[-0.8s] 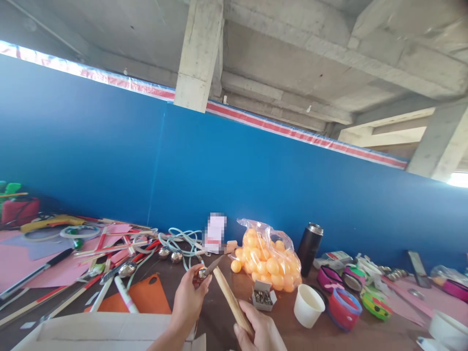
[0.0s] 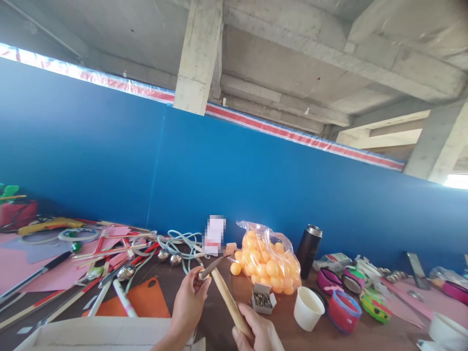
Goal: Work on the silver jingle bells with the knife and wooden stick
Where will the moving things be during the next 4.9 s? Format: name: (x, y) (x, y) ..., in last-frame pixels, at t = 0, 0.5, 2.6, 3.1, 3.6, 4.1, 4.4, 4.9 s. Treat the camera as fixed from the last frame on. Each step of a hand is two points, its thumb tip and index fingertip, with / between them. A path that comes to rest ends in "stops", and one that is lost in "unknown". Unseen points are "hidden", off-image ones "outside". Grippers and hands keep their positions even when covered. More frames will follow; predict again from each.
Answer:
small hammer with wooden handle: (225, 294) (225, 294) hidden (222, 309) (222, 310) (221, 313) (219, 306) (227, 297)
bell-like orange ball with silver studs: (200, 277) (202, 278) (203, 288) (203, 290) (203, 290) (202, 291) (197, 284) (200, 277)
left hand: (210, 276)/(204, 269) (213, 278)/(206, 270) (208, 292)/(210, 281) (208, 294)/(210, 284) (207, 294)/(210, 283) (207, 294)/(208, 283) (204, 286)/(203, 273) (208, 278)/(203, 269)

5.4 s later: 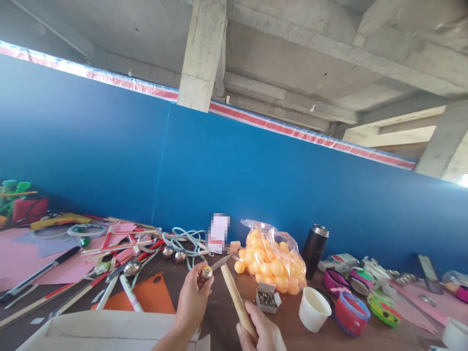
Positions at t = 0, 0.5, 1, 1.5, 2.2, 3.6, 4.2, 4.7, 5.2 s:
small hammer with wooden handle: (234, 292) (237, 292) (229, 297) (231, 298) (237, 327) stops
bell-like orange ball with silver studs: (206, 273) (205, 271) (204, 270) (206, 272) (206, 272) (214, 277) (215, 278) (232, 294) (234, 299)
left hand: (213, 275)/(207, 265) (212, 272)/(207, 263) (212, 272)/(206, 264) (213, 274)/(207, 265) (213, 275)/(208, 266) (219, 282)/(215, 269) (219, 282)/(216, 269) (235, 304)/(235, 284) (233, 309)/(238, 289)
right hand: (243, 324)/(240, 303) (245, 321)/(243, 300) (245, 329)/(238, 303) (247, 328)/(239, 303) (251, 317)/(248, 328) (280, 292)/(275, 295) (276, 292)/(273, 294) (246, 297)/(243, 299) (244, 300)/(242, 306)

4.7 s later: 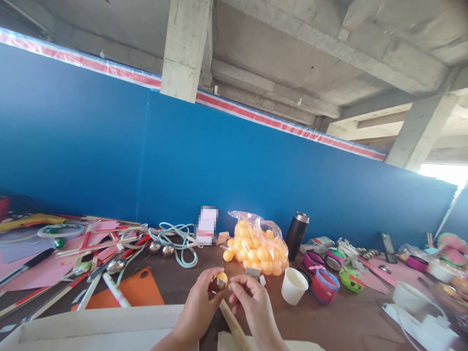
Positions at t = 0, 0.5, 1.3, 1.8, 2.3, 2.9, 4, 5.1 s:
small hammer with wooden handle: (229, 317) (229, 317) (229, 317) (229, 317) (229, 317) (221, 298) (221, 278) (217, 283)
bell-like orange ball with silver studs: (220, 281) (222, 285) (223, 288) (222, 291) (223, 287) (201, 264) (195, 266) (193, 266)
left hand: (223, 289)/(223, 272) (221, 294)/(226, 276) (221, 297)/(228, 278) (221, 299)/(228, 283) (223, 295)/(227, 277) (204, 268)/(200, 256) (200, 267)/(196, 260) (200, 267)/(196, 260)
right hand: (233, 282)/(231, 284) (231, 285)/(229, 291) (231, 287)/(232, 295) (229, 288)/(231, 297) (240, 279)/(239, 291) (239, 326)/(237, 323) (237, 311)/(233, 302) (238, 317)/(231, 308)

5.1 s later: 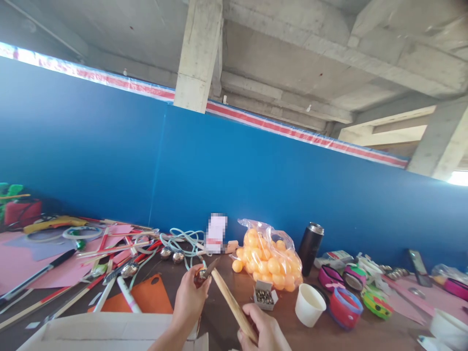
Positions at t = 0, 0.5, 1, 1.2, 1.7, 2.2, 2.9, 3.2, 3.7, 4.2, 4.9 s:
small hammer with wooden handle: (227, 295) (232, 291) (226, 297) (228, 295) (228, 295) (228, 296) (234, 302) (234, 302) (233, 315) stops
bell-like orange ball with silver studs: (202, 275) (203, 274) (201, 275) (202, 276) (201, 276) (201, 277) (206, 277) (208, 277) (208, 278) (211, 280) (213, 282)
left hand: (209, 277)/(205, 269) (208, 276)/(204, 268) (208, 277)/(204, 268) (208, 276)/(204, 268) (209, 276)/(205, 268) (208, 277)/(205, 268) (210, 279)/(207, 270) (211, 280)/(208, 270) (211, 281)/(209, 270) (214, 284)/(212, 272) (214, 286)/(215, 274)
right hand: (249, 336)/(242, 325) (249, 334)/(243, 323) (248, 339)/(242, 327) (248, 338)/(242, 327) (247, 338)/(242, 325) (248, 336)/(241, 325) (253, 336)/(247, 329) (252, 336)/(248, 333) (246, 327)/(250, 338) (271, 309)/(266, 305) (271, 302)/(268, 306)

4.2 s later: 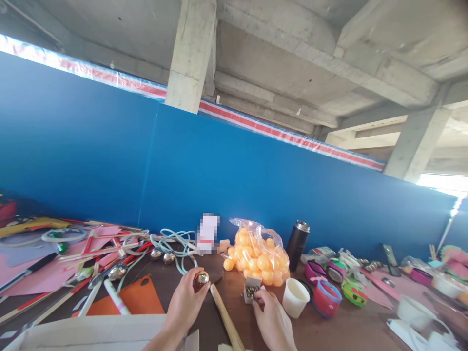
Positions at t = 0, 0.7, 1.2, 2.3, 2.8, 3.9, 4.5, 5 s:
bell-like orange ball with silver studs: (202, 279) (204, 280) hidden (206, 281) (206, 282) (208, 286) (210, 289) (212, 295)

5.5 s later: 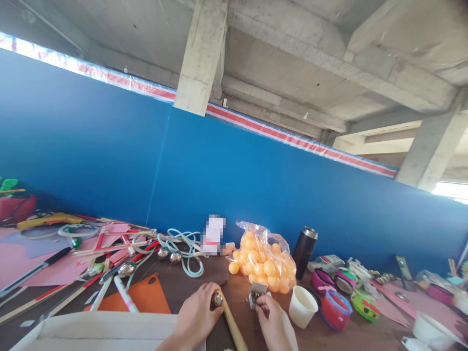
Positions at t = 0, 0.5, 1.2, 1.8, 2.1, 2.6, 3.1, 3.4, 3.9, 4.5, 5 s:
bell-like orange ball with silver studs: (217, 298) (217, 299) (217, 299) (218, 300) (217, 300) (217, 300) (218, 299) (218, 287) (221, 289) (217, 286) (218, 287)
left hand: (216, 310)/(220, 297) (215, 309)/(220, 297) (216, 309)/(220, 298) (216, 309)/(220, 297) (215, 310)/(220, 298) (216, 311)/(221, 299) (217, 308)/(221, 297) (218, 295)/(221, 280) (224, 296)/(224, 279) (221, 292)/(219, 278) (222, 293)/(220, 280)
right hand: (261, 308)/(257, 308) (261, 309)/(257, 308) (261, 309)/(257, 308) (261, 308)/(257, 307) (261, 309)/(257, 308) (260, 309)/(257, 308) (260, 307)/(256, 306) (256, 299)/(252, 298) (236, 324)/(236, 319) (262, 303)/(257, 300) (261, 298)/(258, 301)

